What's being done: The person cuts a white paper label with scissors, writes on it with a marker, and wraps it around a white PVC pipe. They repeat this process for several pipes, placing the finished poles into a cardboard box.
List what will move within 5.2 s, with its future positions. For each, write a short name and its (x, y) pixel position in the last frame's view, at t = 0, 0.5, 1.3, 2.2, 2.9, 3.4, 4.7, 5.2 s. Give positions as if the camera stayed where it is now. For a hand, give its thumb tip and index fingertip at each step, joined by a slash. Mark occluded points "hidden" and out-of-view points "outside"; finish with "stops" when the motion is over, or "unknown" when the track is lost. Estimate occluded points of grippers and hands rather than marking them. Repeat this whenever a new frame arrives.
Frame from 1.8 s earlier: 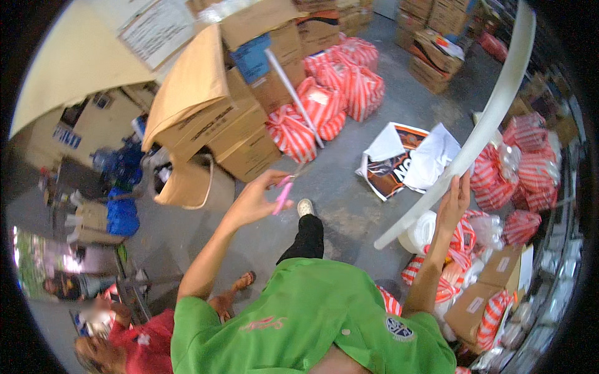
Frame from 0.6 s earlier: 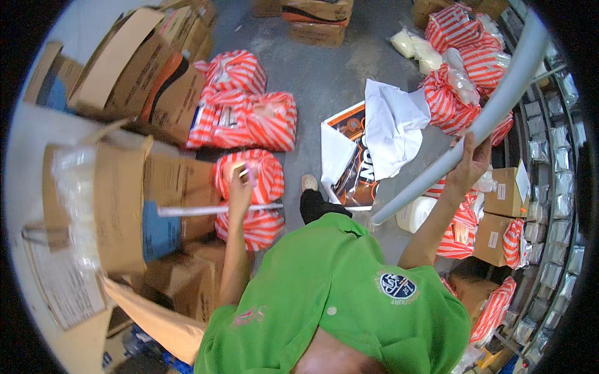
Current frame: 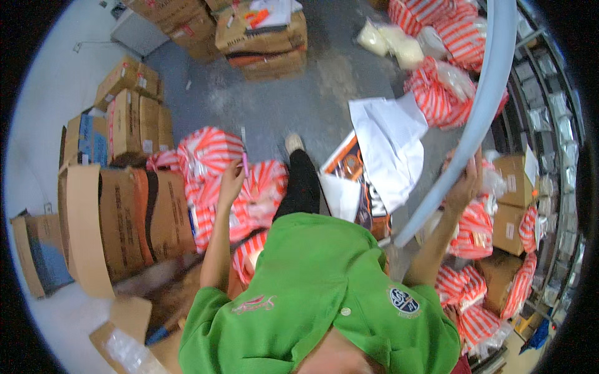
pink-handled scissors: (245, 160) (242, 53) (237, 28) (237, 28) (237, 28) hidden (240, 31) (240, 33)
rolled white banner with orange and brown print: (477, 126) outside outside outside outside outside outside outside
left hand: (246, 167)/(243, 159) (246, 57)/(242, 61) (266, 7)/(271, 7) outside outside outside outside outside
right hand: (472, 155)/(467, 137) (378, 22)/(381, 21) outside outside (286, 13)/(285, 18) (261, 0)/outside (240, 34)/(242, 33) (244, 30)/(245, 31)

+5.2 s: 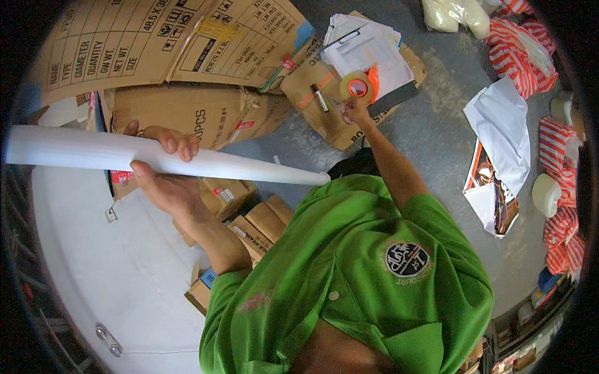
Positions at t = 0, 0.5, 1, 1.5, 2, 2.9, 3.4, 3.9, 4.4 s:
rolled white banner with orange and brown print: (164, 157) (161, 131) outside hidden hidden hidden hidden hidden hidden
left hand: (126, 171)/(136, 122) (144, 145)/(157, 95) outside unknown
right hand: (344, 103)/(347, 105) (341, 101)/(340, 95) (324, 101)/(329, 67) (534, 183)/(531, 137) unknown

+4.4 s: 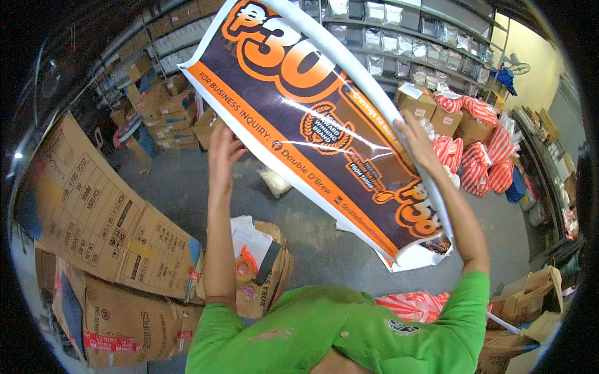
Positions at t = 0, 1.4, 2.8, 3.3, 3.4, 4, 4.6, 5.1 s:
rolled white banner with orange and brown print: (332, 126) (328, 299) (323, 307) (325, 309) (326, 308) (320, 273) (350, 216) (319, 242)
left hand: (234, 132)/(228, 123) (315, 310)/(314, 297) (312, 321)/(308, 308) (313, 324)/(312, 313) (314, 323)/(312, 313) (323, 272)/(327, 262) (299, 282)/(281, 272) (278, 262)/(266, 246)
right hand: (395, 118)/(395, 117) (356, 302)/(349, 280) (353, 308)/(347, 301) (356, 313)/(351, 302) (357, 313)/(351, 304) (345, 282)/(342, 272) (367, 178)/(366, 182) (353, 219)/(347, 222)

